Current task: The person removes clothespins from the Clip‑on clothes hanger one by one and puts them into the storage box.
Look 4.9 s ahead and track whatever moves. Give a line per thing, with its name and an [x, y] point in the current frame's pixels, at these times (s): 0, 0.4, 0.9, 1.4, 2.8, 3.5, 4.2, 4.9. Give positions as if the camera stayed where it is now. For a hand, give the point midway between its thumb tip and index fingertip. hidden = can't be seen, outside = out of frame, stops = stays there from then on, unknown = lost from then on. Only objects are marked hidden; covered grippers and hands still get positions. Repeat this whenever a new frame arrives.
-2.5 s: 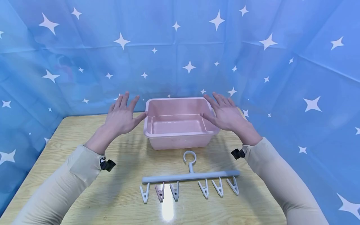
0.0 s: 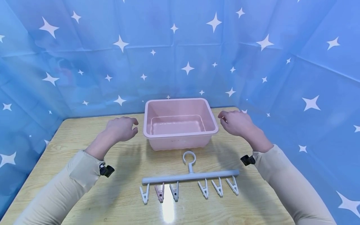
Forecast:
left hand: [141, 126] [142, 130] [144, 136] [147, 140] [155, 157] [165, 170] [170, 180] [173, 180]
right hand: [225, 118] [227, 124] [225, 132] [223, 138] [216, 154] [215, 163] [216, 176] [217, 175]

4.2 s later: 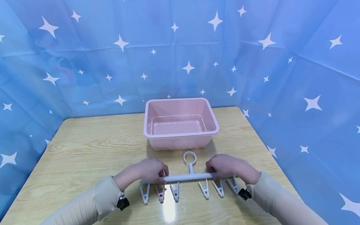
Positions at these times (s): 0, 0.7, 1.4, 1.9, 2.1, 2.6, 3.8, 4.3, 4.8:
pale blue clip-on clothes hanger: [192, 177] [192, 177] [191, 176] [189, 171] [186, 167] [179, 160] [167, 145] [164, 141] [160, 137]
white plastic clothespin: [235, 187] [235, 187] [236, 185] [232, 180] [230, 175] [226, 167] [216, 145] [212, 139] [209, 131]
white plastic clothespin: [219, 189] [219, 189] [219, 188] [217, 183] [216, 179] [209, 170] [198, 149] [195, 144] [193, 139]
left hand: [170, 180] [173, 180] [178, 182] [177, 177] [173, 174] [165, 168] [156, 155] [152, 152] [150, 150]
right hand: [217, 176] [218, 175] [219, 174] [217, 170] [213, 165] [211, 155] [206, 135] [206, 126] [207, 117]

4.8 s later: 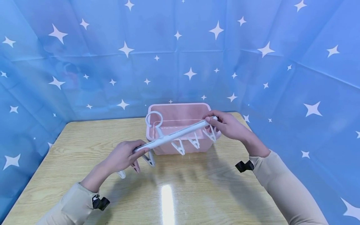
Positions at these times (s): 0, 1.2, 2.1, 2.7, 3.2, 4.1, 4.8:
pale blue clip-on clothes hanger: [163, 140] [160, 136] [158, 133] [157, 132] [157, 130] [153, 129] [153, 128]
white plastic clothespin: [211, 134] [207, 130] [209, 123] [208, 120] [207, 118] [202, 113] [203, 111]
white plastic clothespin: [195, 142] [193, 136] [193, 131] [191, 129] [190, 128] [186, 124] [185, 122]
left hand: [152, 152] [151, 148] [152, 142] [151, 139] [150, 139] [147, 137] [147, 137]
right hand: [209, 120] [207, 125] [209, 117] [208, 114] [208, 111] [201, 106] [203, 104]

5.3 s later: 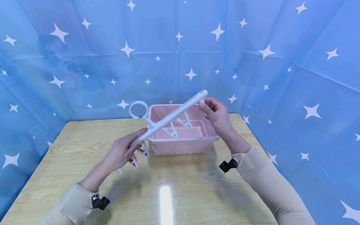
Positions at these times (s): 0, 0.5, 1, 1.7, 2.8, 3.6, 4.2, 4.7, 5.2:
pale blue clip-on clothes hanger: [154, 128] [152, 126] [152, 125] [151, 123] [148, 123] [150, 123] [152, 124] stops
white plastic clothespin: [203, 109] [205, 106] [207, 108] [206, 113] [201, 118] [201, 119] [190, 131] stops
white plastic clothespin: [187, 122] [185, 120] [184, 117] [184, 116] [182, 114] [183, 115] [185, 116] [187, 117] [187, 119]
left hand: [148, 137] [147, 135] [146, 134] [145, 133] [143, 132] [144, 132] [147, 133] stops
right hand: [204, 104] [205, 104] [206, 105] [205, 110] [201, 118] [202, 119] [203, 116] [200, 116] [198, 115]

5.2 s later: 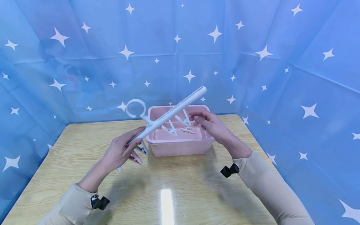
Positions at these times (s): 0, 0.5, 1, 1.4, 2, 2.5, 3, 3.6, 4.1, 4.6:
white plastic clothespin: [185, 120] [186, 122] [187, 123] [188, 124] [189, 125] [189, 125] [191, 126] [191, 121] [191, 118] [190, 116]
right hand: [197, 116] [196, 116] [194, 117] [192, 118] [190, 118] [188, 118] [189, 118] [189, 118] [190, 116] [189, 114]

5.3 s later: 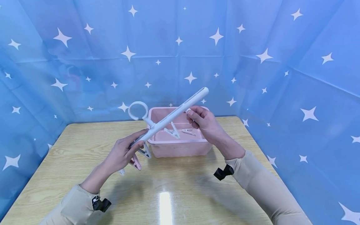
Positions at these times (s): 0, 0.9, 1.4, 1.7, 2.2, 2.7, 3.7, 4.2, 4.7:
right hand: [191, 113] [193, 112] [193, 110] [195, 110] [197, 110] [198, 112] [197, 113] stops

